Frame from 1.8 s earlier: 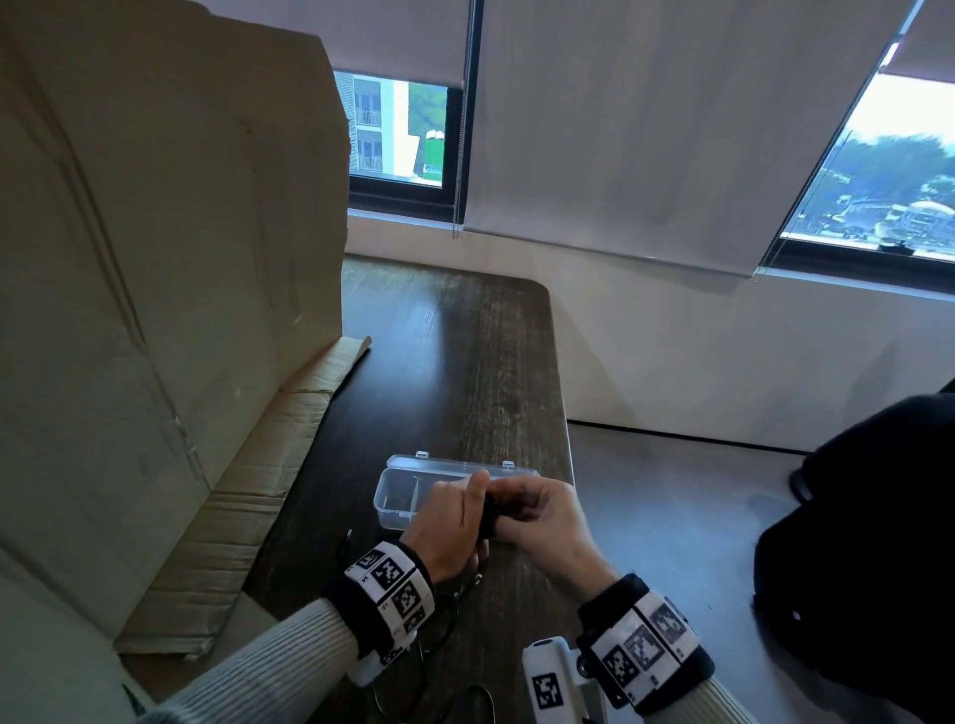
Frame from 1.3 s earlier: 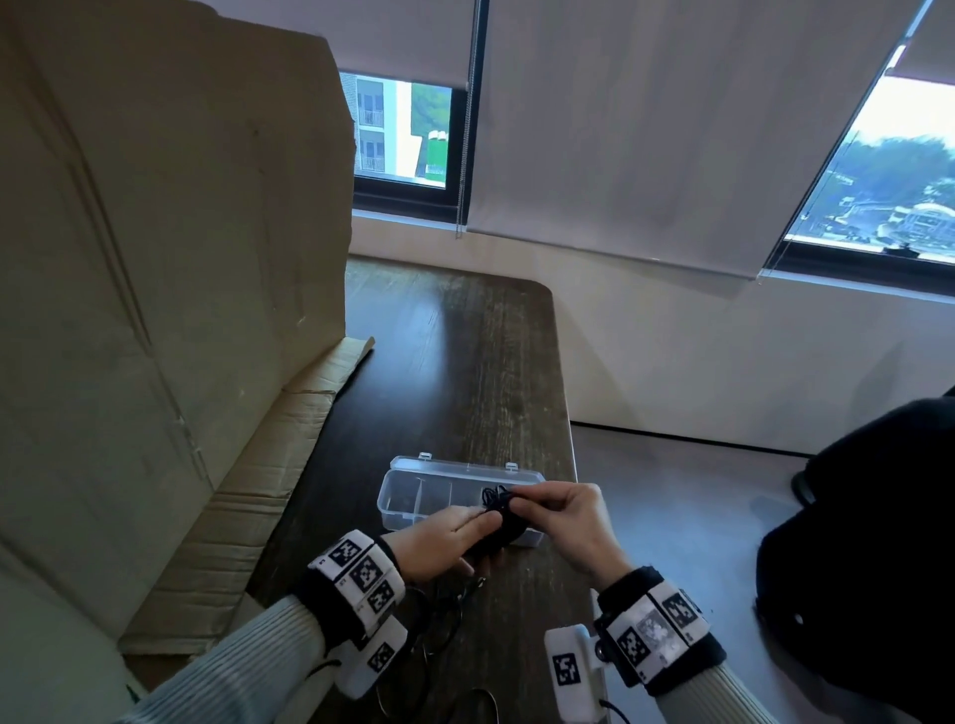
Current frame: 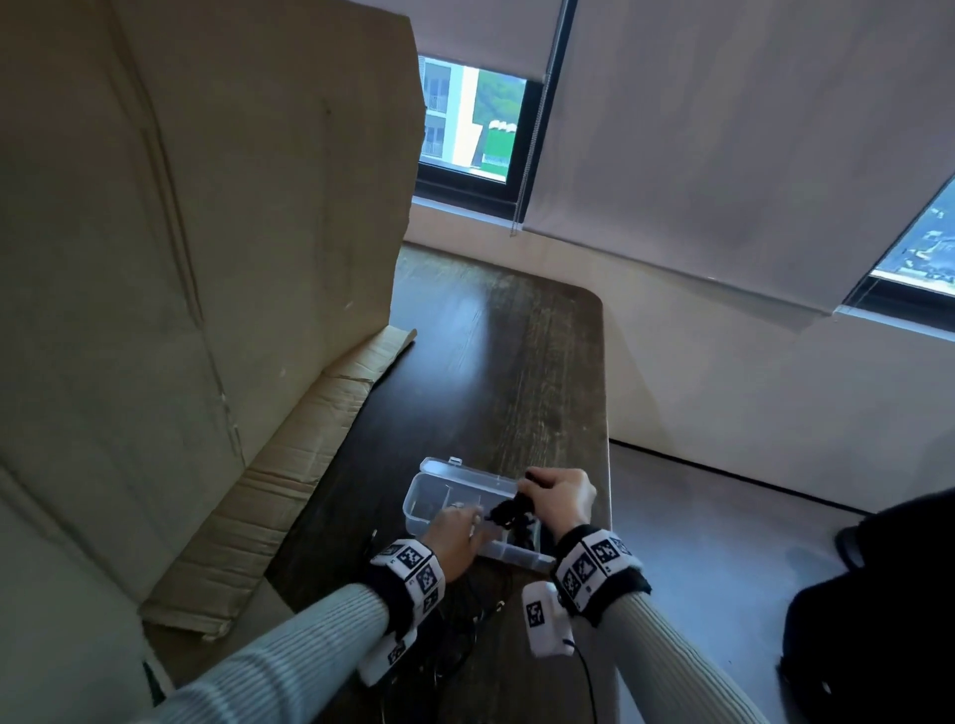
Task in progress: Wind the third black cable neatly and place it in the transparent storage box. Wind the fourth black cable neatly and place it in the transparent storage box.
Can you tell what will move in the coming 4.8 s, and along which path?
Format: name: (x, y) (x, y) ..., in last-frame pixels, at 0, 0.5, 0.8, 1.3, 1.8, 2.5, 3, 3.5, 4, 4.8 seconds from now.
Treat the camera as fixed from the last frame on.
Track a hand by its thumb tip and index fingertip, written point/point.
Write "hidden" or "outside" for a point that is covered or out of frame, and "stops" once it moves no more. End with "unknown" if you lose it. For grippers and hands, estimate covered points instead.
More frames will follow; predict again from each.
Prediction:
black cable: (513, 512) (492, 518) (486, 525) (491, 532) (491, 538) (501, 544) (501, 545) (500, 553) stops
black cable: (452, 657) (452, 657) (452, 657) (452, 657) (452, 657) (452, 657) (452, 657) (452, 657) (452, 657) (568, 600)
left hand: (489, 523)/(485, 515) (453, 543)/(461, 528) (470, 545)/(473, 529) (473, 541)/(475, 537) (484, 549)/(488, 537) (495, 561)/(487, 551) (489, 557)/(495, 544) (441, 694)/(441, 653) (409, 623)/(430, 606) outside/(557, 676)
right hand: (519, 478)/(525, 469) (494, 498)/(491, 494) (490, 511)/(496, 506) (494, 527)/(490, 538) (496, 522)/(501, 527) (513, 529)/(517, 531) (529, 531)/(510, 515) outside (547, 694)/(547, 688) (630, 563)/(616, 550)

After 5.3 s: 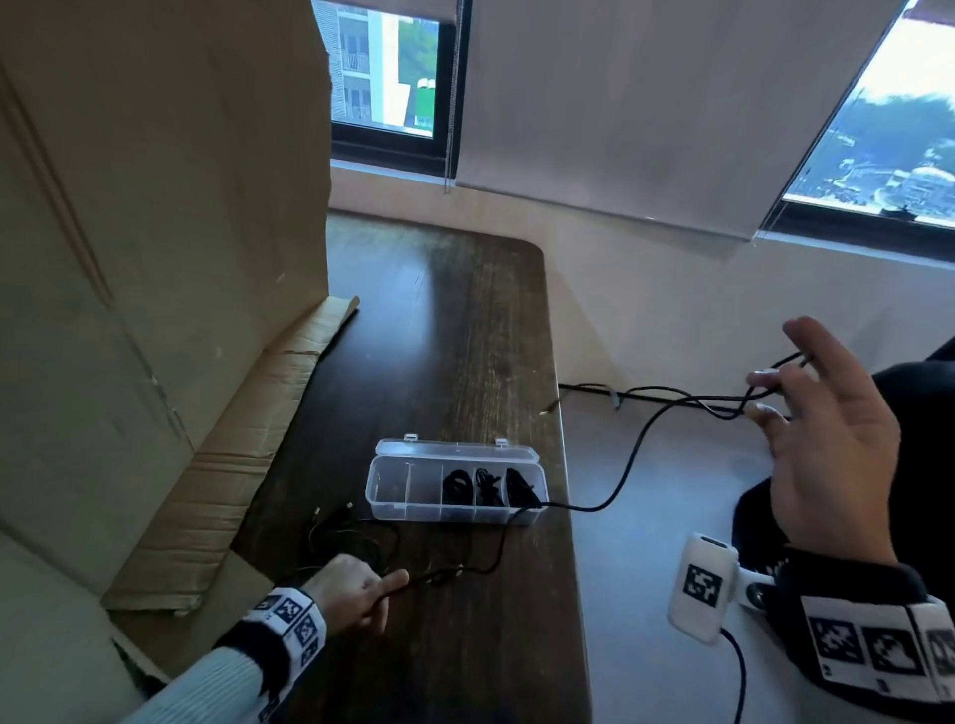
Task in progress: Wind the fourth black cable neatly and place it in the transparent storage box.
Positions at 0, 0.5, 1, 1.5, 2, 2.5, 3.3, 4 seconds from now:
black cable: (642, 440) (494, 499) (619, 396) (631, 395) (604, 436) (511, 511) (575, 418) (469, 437)
left hand: (409, 562)/(384, 626) (482, 450)/(502, 446) (392, 512)/(391, 524) (338, 472)/(352, 491) (353, 467)/(361, 480) (352, 451)/(349, 466) (419, 516)/(407, 529) (335, 401)/(380, 404)
right hand: (781, 368)/(795, 322) (466, 503)/(458, 506) (707, 369)/(672, 388) (722, 380)/(684, 394) (653, 421)/(619, 442) (544, 500)/(530, 519) (623, 408)/(598, 412) (570, 463)/(550, 469)

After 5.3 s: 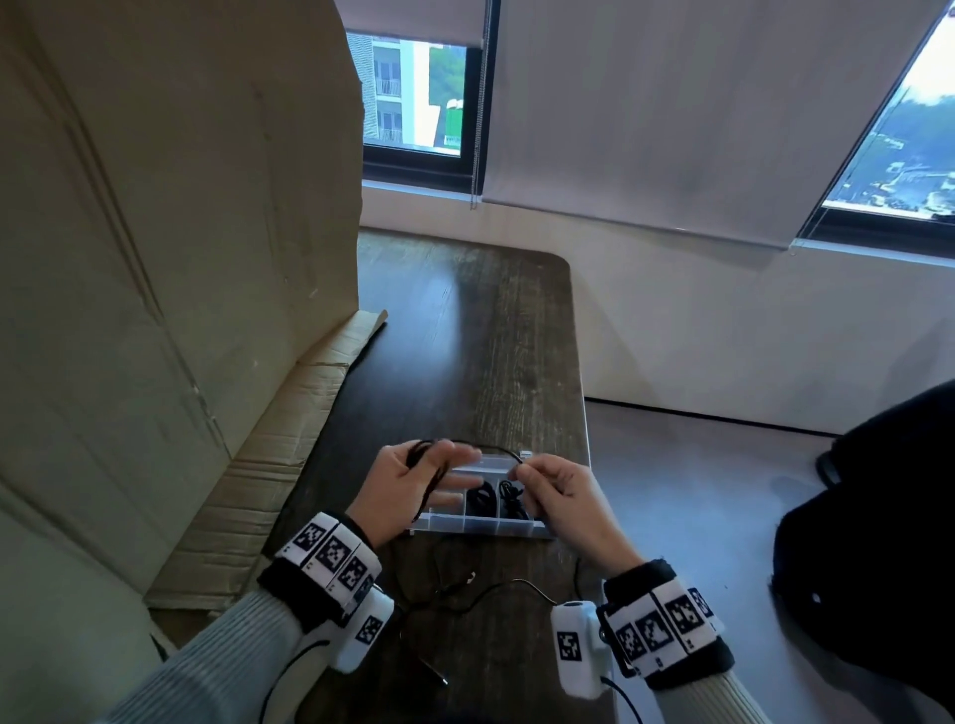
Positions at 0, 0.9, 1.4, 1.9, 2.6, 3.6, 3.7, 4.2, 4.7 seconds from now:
black cable: (463, 446) (460, 518) (419, 456) (436, 496) (410, 461) (409, 459) (411, 453) (413, 455) (437, 478)
left hand: (449, 443)/(466, 452) (493, 538)/(471, 542) (409, 409)/(446, 415) (455, 473)/(451, 492) (393, 407)/(428, 423) (424, 426)/(445, 441) (416, 414)/(442, 419) (446, 436)/(447, 447) (458, 451)/(465, 470)
right hand: (519, 468)/(509, 479) (476, 490)/(473, 493) (487, 499)/(479, 526) (483, 492)/(463, 496) (466, 525)/(459, 555) (499, 474)/(493, 494) (494, 476)/(486, 504) (468, 531)/(456, 543) (496, 456)/(489, 477)

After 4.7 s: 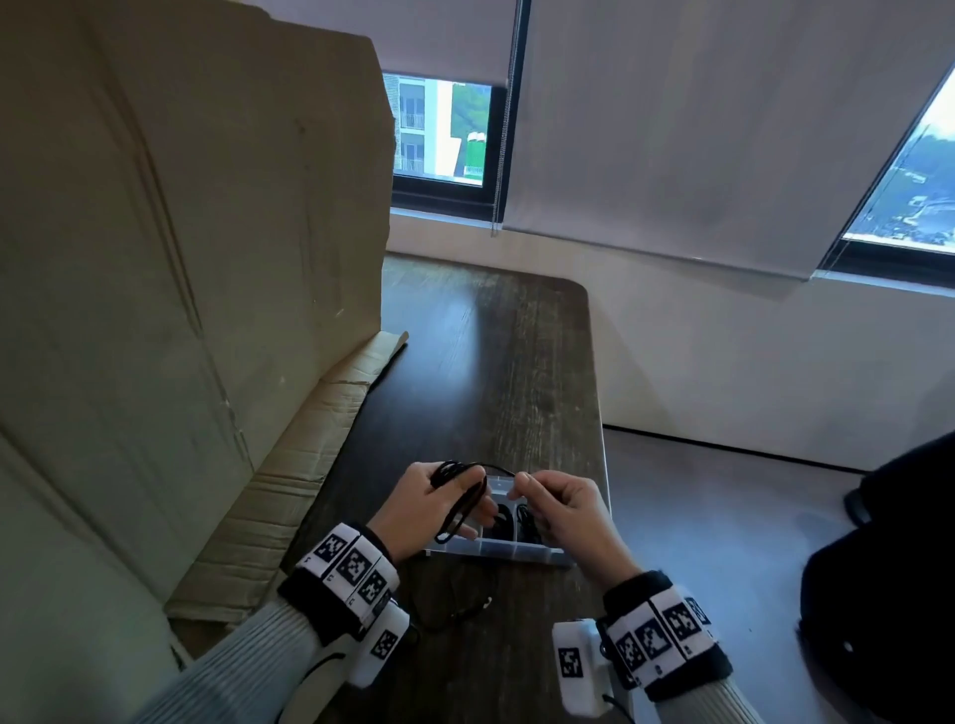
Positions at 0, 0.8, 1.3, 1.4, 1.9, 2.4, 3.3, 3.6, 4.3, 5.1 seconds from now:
black cable: (460, 496) (451, 485) (505, 542) (500, 523) (474, 485) (464, 489) (480, 505) stops
left hand: (481, 469)/(486, 490) (443, 441)/(463, 505) (511, 496)/(521, 561) (513, 499)/(514, 531) (496, 479)/(499, 491) (463, 462)/(468, 485) (487, 529)/(464, 518) (479, 513)/(449, 504) (461, 507)/(453, 510) (474, 517)/(469, 527)
right hand: (518, 476)/(510, 497) (484, 532)/(474, 550) (503, 492)/(505, 496) (511, 491)/(505, 492) (488, 507)/(491, 494) (545, 591)/(542, 579) (554, 662)/(572, 626) stops

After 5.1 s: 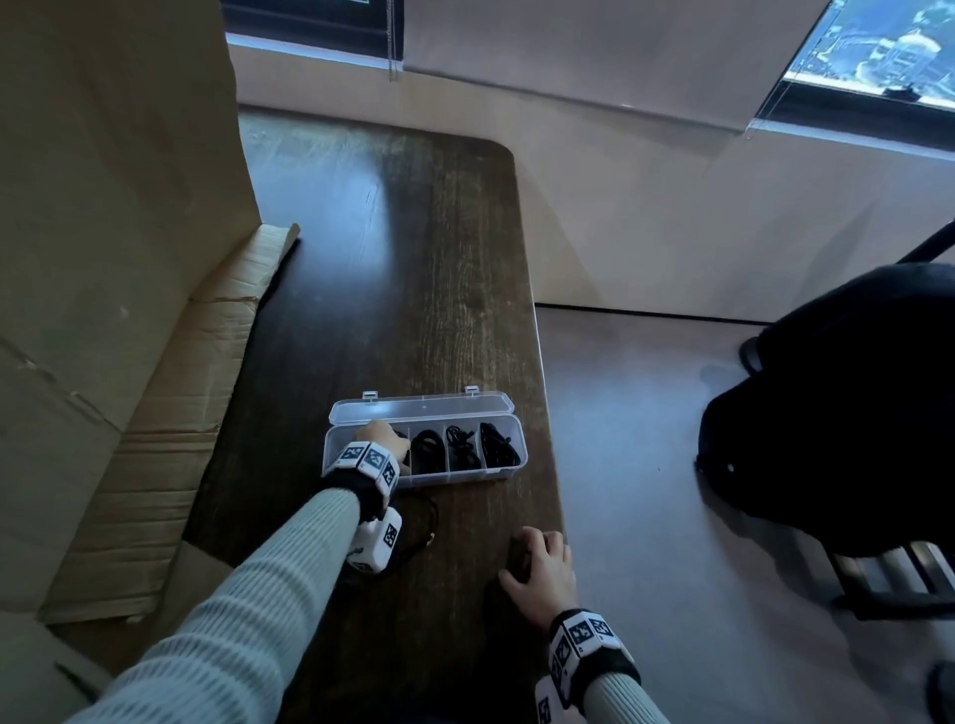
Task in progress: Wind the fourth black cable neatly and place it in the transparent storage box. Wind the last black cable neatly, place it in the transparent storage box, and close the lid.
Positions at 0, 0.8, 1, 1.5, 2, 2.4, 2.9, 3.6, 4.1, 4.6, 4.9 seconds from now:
black cable: (401, 446) (395, 461) (393, 465) (387, 476) stops
black cable: (418, 534) (418, 534) (418, 534) (418, 534) (426, 555) (469, 557) (545, 542) (509, 533) (519, 515) (487, 548) (459, 521)
left hand: (406, 446)/(402, 456) (397, 449)/(400, 447) (390, 452)/(393, 451) (322, 552)/(347, 525) (356, 575)/(355, 551) (481, 600)/(493, 537) (508, 556)/(505, 536) (509, 563)/(511, 550) (512, 552)/(523, 514) (477, 478)/(476, 512) (430, 443)/(452, 472)
right hand: (501, 569)/(516, 531) (498, 570)/(514, 533) (502, 571)/(516, 533) (425, 553)/(404, 517) (471, 554)/(462, 542) (486, 568)/(472, 553) (635, 469)/(613, 468) (565, 491)/(514, 506) (534, 493)/(521, 482) (515, 479)/(502, 472) (491, 508)/(485, 485)

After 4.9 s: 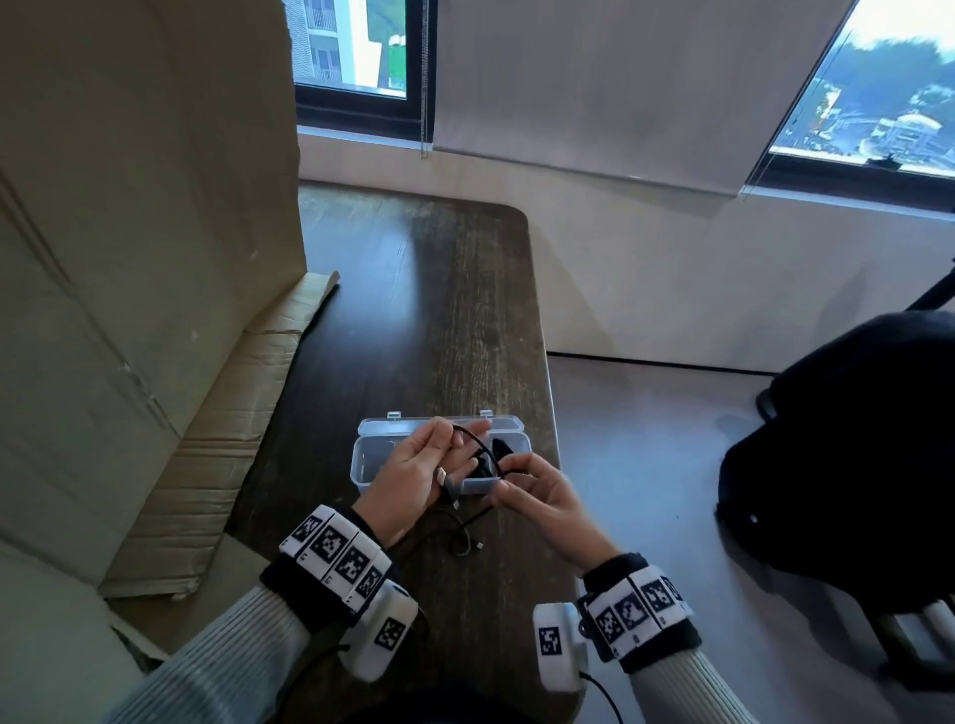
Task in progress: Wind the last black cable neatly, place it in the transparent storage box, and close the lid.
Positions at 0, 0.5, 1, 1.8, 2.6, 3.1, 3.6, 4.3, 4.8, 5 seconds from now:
black cable: (470, 481) (452, 494) (490, 443) (430, 485) (422, 410) (437, 465) (457, 458) (353, 382) (471, 459) (434, 418)
left hand: (448, 424)/(465, 446) (444, 400)/(448, 396) (497, 438)/(483, 471) (416, 373)/(418, 371) (404, 369)/(439, 380) (457, 426)/(450, 456) (479, 477)/(460, 493) (331, 326)/(353, 352) (507, 481)/(475, 489) (460, 409)/(472, 428)
right hand: (498, 484)/(494, 469) (469, 511)/(454, 500) (502, 451)/(500, 450) (455, 505)/(442, 506) (502, 457)/(489, 459) (450, 497)/(438, 501) (487, 474)/(483, 442) (491, 487)/(485, 510) (517, 424)/(502, 418) (526, 422)/(521, 429)

